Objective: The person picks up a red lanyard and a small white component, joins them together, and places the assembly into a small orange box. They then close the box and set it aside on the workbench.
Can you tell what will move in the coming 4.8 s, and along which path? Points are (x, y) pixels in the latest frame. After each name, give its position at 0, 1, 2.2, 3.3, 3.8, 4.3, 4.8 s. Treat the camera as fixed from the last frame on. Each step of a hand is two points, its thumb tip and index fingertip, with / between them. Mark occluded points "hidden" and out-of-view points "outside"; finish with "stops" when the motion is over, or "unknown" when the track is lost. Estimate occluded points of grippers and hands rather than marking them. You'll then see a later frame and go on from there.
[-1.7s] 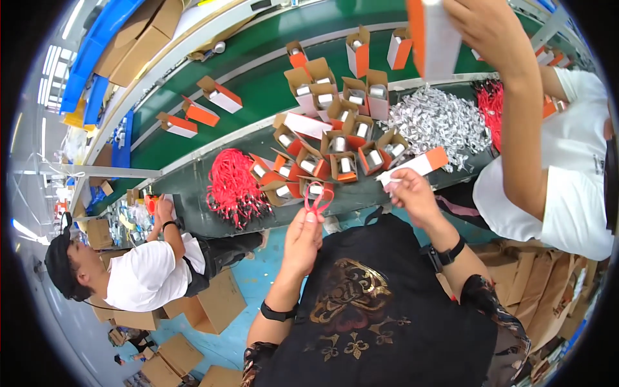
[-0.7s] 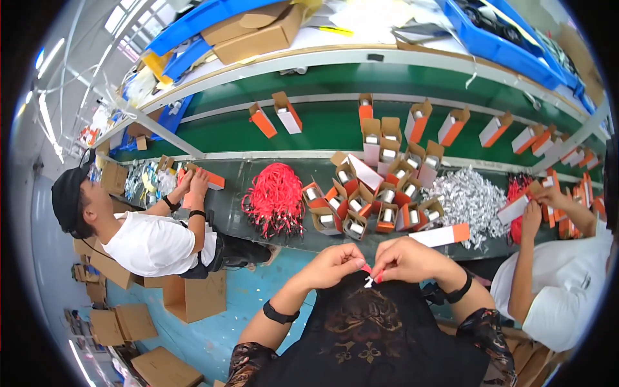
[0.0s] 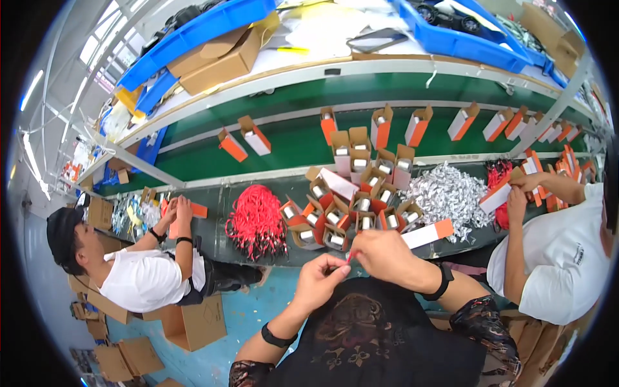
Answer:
small orange and white box: (306, 237) (299, 238) (216, 201) (300, 268) (306, 272) (285, 273) (219, 217)
left hand: (348, 272)/(348, 265) (321, 262)/(302, 239) (227, 209)/(210, 199) (314, 250)/(295, 224) (322, 254)/(311, 226) (307, 271)/(292, 244) (232, 233)/(213, 222)
right hand: (360, 254)/(359, 253) (312, 244)/(311, 241) (339, 264)/(336, 254) (314, 243)/(307, 230) (332, 240)/(315, 229) (306, 262)/(290, 233) (359, 268)/(360, 255)

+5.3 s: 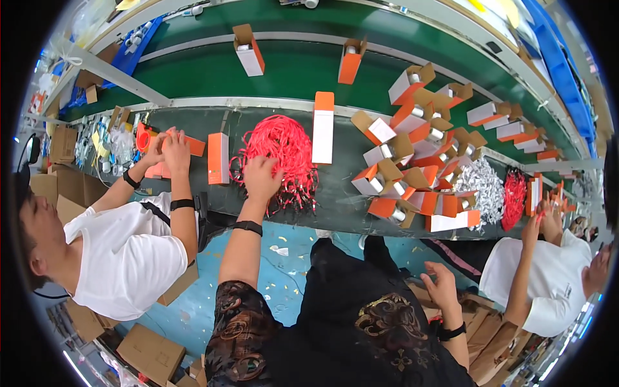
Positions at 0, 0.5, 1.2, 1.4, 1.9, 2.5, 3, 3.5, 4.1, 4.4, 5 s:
red lanyard: (263, 166) (256, 152) (436, 379) (438, 256) (451, 254) (411, 290) (378, 279) (391, 258) (413, 263) (393, 288) (376, 290)
small white component: hidden hidden hidden hidden hidden hidden hidden (444, 234) (416, 240) (396, 308) (371, 310)
left hand: (274, 168)/(270, 163) (254, 152)/(256, 152) outside (362, 329)/(353, 310) (410, 278)/(409, 270) (388, 269)/(393, 281) (374, 270)/(380, 274) (388, 252)/(384, 243) (405, 253)/(403, 257) (383, 265)/(378, 266) (363, 271)/(366, 267)
right hand: (424, 277)/(428, 265) (428, 259)/(431, 248) (413, 245)/(415, 212) (478, 258)/(462, 268) (517, 275)/(508, 288) (424, 235)/(420, 232) (445, 190)/(451, 181) (441, 239)/(442, 234) (424, 255)/(423, 250) (415, 293)/(413, 289) (386, 301)/(383, 297)

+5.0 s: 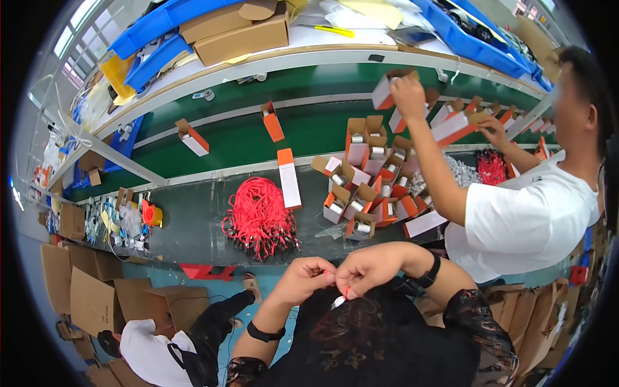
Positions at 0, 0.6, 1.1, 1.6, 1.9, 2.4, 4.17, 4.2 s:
red lanyard: (340, 284) (332, 250) (347, 215) (407, 106) hidden hidden hidden hidden
small white component: (339, 302) (321, 251) hidden hidden hidden hidden hidden hidden
small orange and white box: hidden (396, 114) (396, 114) (396, 114) (387, 119) (376, 120) (283, 237) (284, 238)
left hand: (326, 271)/(328, 268) (328, 255)/(331, 250) (346, 224)/(346, 206) (308, 236)/(306, 219) (294, 236)/(289, 221) (294, 232)/(290, 217) (294, 234)/(267, 210) (295, 234)/(269, 210)
right hand: (349, 290)/(348, 289) (342, 246)/(332, 244) (354, 217)/(354, 213) (406, 106)/(407, 104) (395, 108)/(397, 106) (387, 105)/(389, 102) (301, 225)/(298, 210) (301, 225)/(296, 209)

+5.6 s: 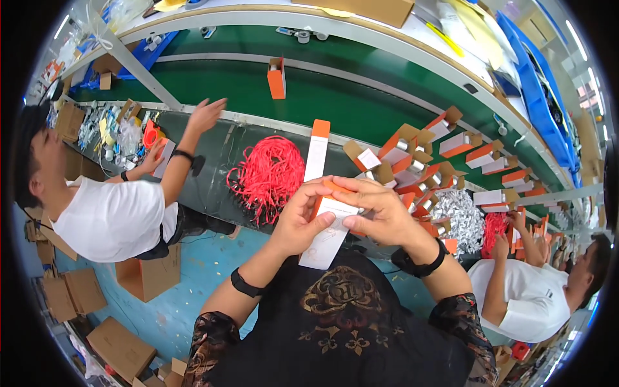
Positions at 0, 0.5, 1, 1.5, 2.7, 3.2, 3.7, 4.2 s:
small orange and white box: (328, 228) (281, 201) (213, 156) (217, 159) (217, 159) (217, 159) hidden hidden
red lanyard: hidden hidden hidden hidden (272, 168) (273, 146) (271, 147) (308, 191)
small white component: hidden hidden hidden hidden hidden (445, 268) (399, 241) (325, 215)
left hand: (332, 218)/(331, 189) (281, 218)/(266, 190) (216, 169)/(202, 158) (291, 207)/(290, 204) (279, 172)/(275, 167) (270, 140)/(265, 141) (244, 145)/(243, 144) (292, 199)/(292, 190)
right hand: (350, 215)/(337, 193) (355, 197)/(358, 177) (438, 274)/(442, 268) (443, 266)/(444, 263) (450, 233)/(452, 231) (448, 272)/(447, 269) (402, 239)/(401, 237) (318, 196)/(312, 203)

